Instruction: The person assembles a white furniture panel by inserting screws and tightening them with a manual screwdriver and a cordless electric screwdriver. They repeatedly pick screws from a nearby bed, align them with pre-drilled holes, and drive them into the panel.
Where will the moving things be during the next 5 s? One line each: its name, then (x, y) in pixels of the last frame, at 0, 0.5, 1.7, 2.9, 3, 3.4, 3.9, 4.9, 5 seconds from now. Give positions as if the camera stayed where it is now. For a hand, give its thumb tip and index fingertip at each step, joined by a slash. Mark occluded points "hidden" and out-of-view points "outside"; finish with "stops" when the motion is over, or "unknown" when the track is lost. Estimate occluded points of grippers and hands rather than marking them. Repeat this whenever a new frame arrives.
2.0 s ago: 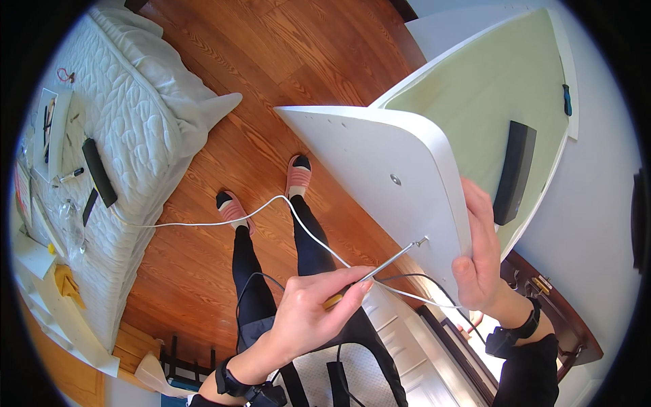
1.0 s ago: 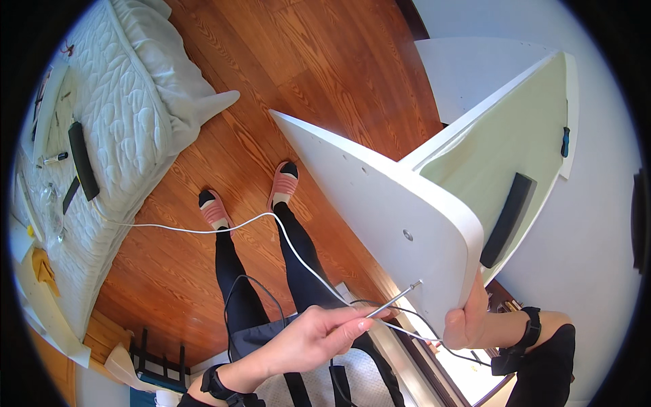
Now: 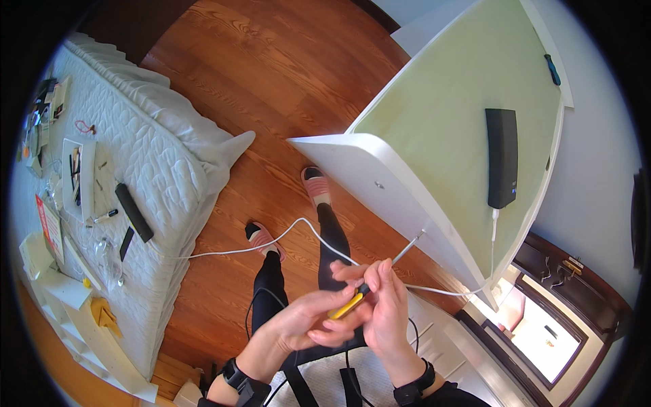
yellow-handled screwdriver: (363, 290) (393, 263) (377, 280) (128, 274) (125, 288) stops
black electric screwdriver: (133, 213) (133, 213) (133, 213) (133, 213) (133, 213) (134, 211) (303, 303) (363, 323) (365, 324)
silver screw: (420, 235) (418, 243) (421, 243) hidden hidden hidden (412, 216) (392, 205) (392, 205)
left hand: (346, 278)/(353, 318) (360, 298)/(371, 312) (391, 295)/(376, 297) (143, 265)/(135, 273) (147, 232)/(134, 234) (152, 200)/(145, 206) (312, 306)/(304, 281) (356, 305)/(358, 283) (355, 311)/(359, 285)
right hand: (393, 262)/(369, 288) (392, 266)/(381, 298) (399, 262)/(374, 289) (448, 219)/(437, 209) (451, 219)/(440, 211) (451, 218)/(438, 208) (392, 250)/(366, 234) (408, 211)/(378, 197) (407, 212)/(378, 199)

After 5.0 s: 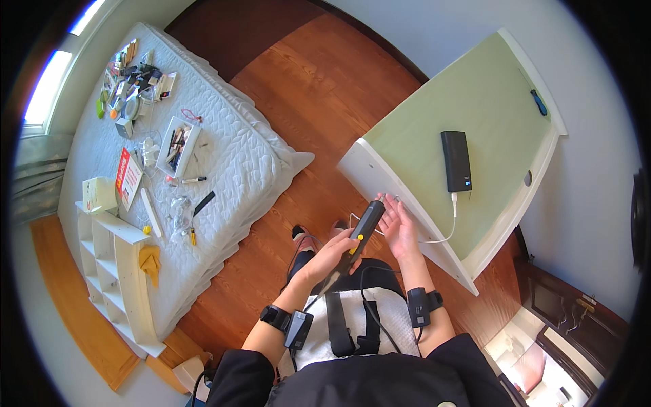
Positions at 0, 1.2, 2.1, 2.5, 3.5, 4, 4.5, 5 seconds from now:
black electric screwdriver: (361, 232) (362, 229) (358, 224) (358, 224) (356, 230) (352, 229) (234, 245) (155, 278)
left hand: (360, 241)/(366, 235) (370, 235)/(364, 231) (368, 233)/(360, 217) (368, 233)/(360, 222) (367, 236)/(360, 222) (364, 234)/(358, 222) (262, 245)/(264, 240) (181, 272)/(186, 278)
right hand: (401, 201)/(386, 195) (401, 199)/(390, 191) (401, 197)/(391, 190) (401, 197)/(390, 189) (401, 195)/(390, 187) (399, 193)/(390, 188) (338, 202)/(330, 198) (241, 217)/(243, 217)

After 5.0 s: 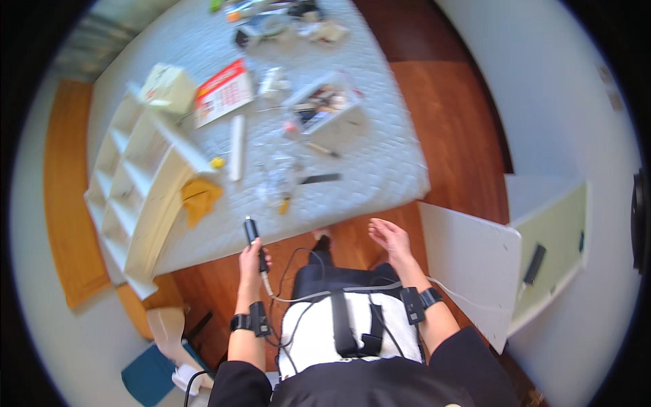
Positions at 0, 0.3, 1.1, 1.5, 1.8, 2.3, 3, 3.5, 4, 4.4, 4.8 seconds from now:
black electric screwdriver: (254, 243) (235, 224) (249, 181) (249, 181) (249, 181) (249, 181) (249, 181) (249, 181) (249, 181) (275, 211) (280, 221)
clear plastic bag: (278, 180) (278, 180) (274, 181) (282, 180) (287, 181) (243, 188) (217, 183) stops
small metal screw: hidden hidden hidden hidden hidden hidden hidden hidden (283, 201) (342, 221) (419, 247)
left hand: (258, 238)/(261, 246) (258, 233)/(254, 237) (260, 196)/(261, 199) (291, 158)/(285, 156) (283, 173)/(283, 172) (213, 186)/(217, 184) (274, 195)/(263, 186) (267, 199)/(264, 199) (284, 202)/(285, 204) (274, 214)/(278, 223) (277, 218)/(276, 222)
right hand: (377, 222)/(373, 221) (346, 200)/(343, 198) (285, 164)/(282, 165) (287, 195)/(286, 195) (285, 195)/(282, 194) (266, 197)/(264, 194) (291, 177)/(290, 178) (308, 169)/(309, 165) (287, 198)/(286, 200) (330, 189)/(326, 188) (438, 234)/(433, 226)

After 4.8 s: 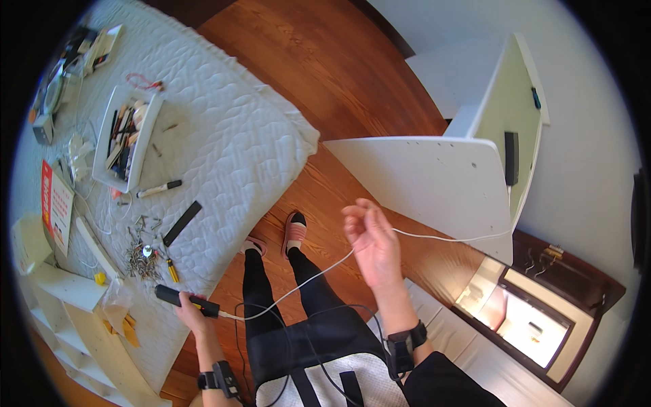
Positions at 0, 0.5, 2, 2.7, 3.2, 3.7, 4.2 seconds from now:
black electric screwdriver: (187, 301) (378, 251) (470, 231) (472, 224) (481, 221) (466, 229) (337, 252)
small metal screw: (356, 227) (467, 196) (469, 194) (468, 198) (468, 198) (470, 198) hidden
left hand: (185, 290)/(188, 293) (351, 251)/(344, 249) (446, 243)/(432, 234) (457, 240)/(440, 229) (461, 227)/(454, 228) (453, 235)/(443, 235) (320, 239)/(326, 244)
right hand: (374, 210)/(359, 199) (467, 199)/(463, 195) (472, 197)/(464, 193) (474, 197)/(465, 193) (473, 198)/(467, 193) (474, 199)/(468, 193) (481, 207)/(478, 201)

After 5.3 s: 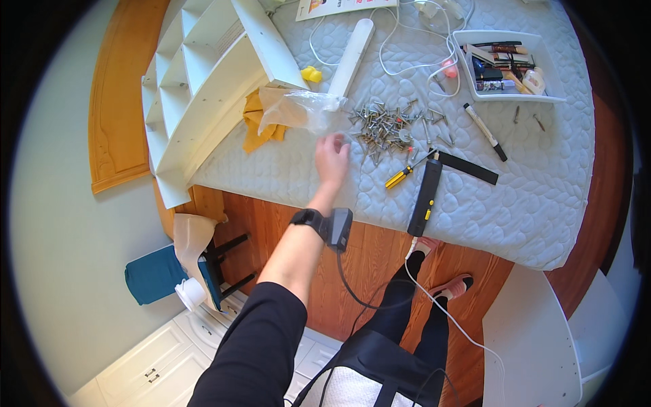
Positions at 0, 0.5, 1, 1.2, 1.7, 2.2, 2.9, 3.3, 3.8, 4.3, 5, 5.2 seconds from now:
small metal screw: hidden hidden hidden (527, 380) (535, 400) (536, 398) hidden hidden hidden hidden hidden hidden
left hand: (345, 144)/(341, 140) (396, 178)/(398, 172) (523, 342)/(527, 337) (526, 380)/(532, 378) (534, 401)/(538, 401) (536, 400)/(541, 399) (530, 398)/(537, 395) (444, 220)/(441, 221) (387, 168)/(384, 166) (369, 152)/(366, 149) (362, 137)/(363, 139) (355, 128)/(351, 130)
right hand: outside/(539, 406) (474, 199)/(479, 192) (522, 341)/(520, 328) (528, 382)/(527, 374) (534, 400)/(536, 392) (530, 401)/(534, 392) (530, 393)/(529, 383) (538, 309)/(534, 300) (466, 207)/(464, 203) (461, 198)/(457, 195) stops

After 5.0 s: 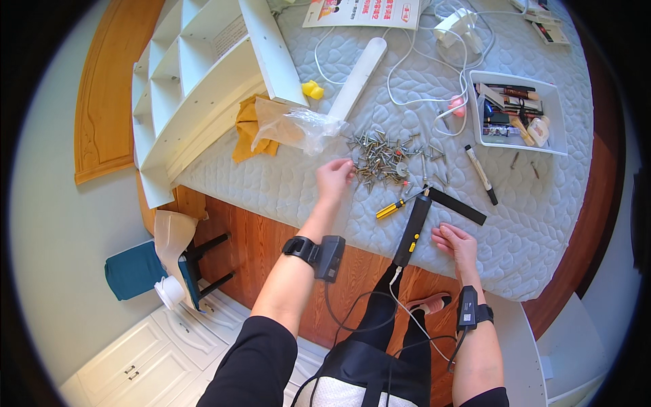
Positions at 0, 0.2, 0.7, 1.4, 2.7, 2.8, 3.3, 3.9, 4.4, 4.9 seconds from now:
black electric screwdriver: (412, 231) (412, 231) (412, 231) (412, 231) (412, 231) (412, 231) (412, 231) (412, 231) (385, 206) outside
left hand: (350, 160)/(351, 161) (343, 148)/(340, 150) (390, 194)/(391, 191) outside outside outside outside (512, 381)/(506, 375) (396, 196)/(378, 197) outside/(488, 404)
right hand: (444, 227)/(441, 224) (445, 227)/(440, 224) (450, 222)/(444, 216) outside/(502, 404) outside/(507, 405) outside/(506, 405) outside/(507, 406) outside/(507, 406) outside outside/(512, 406)

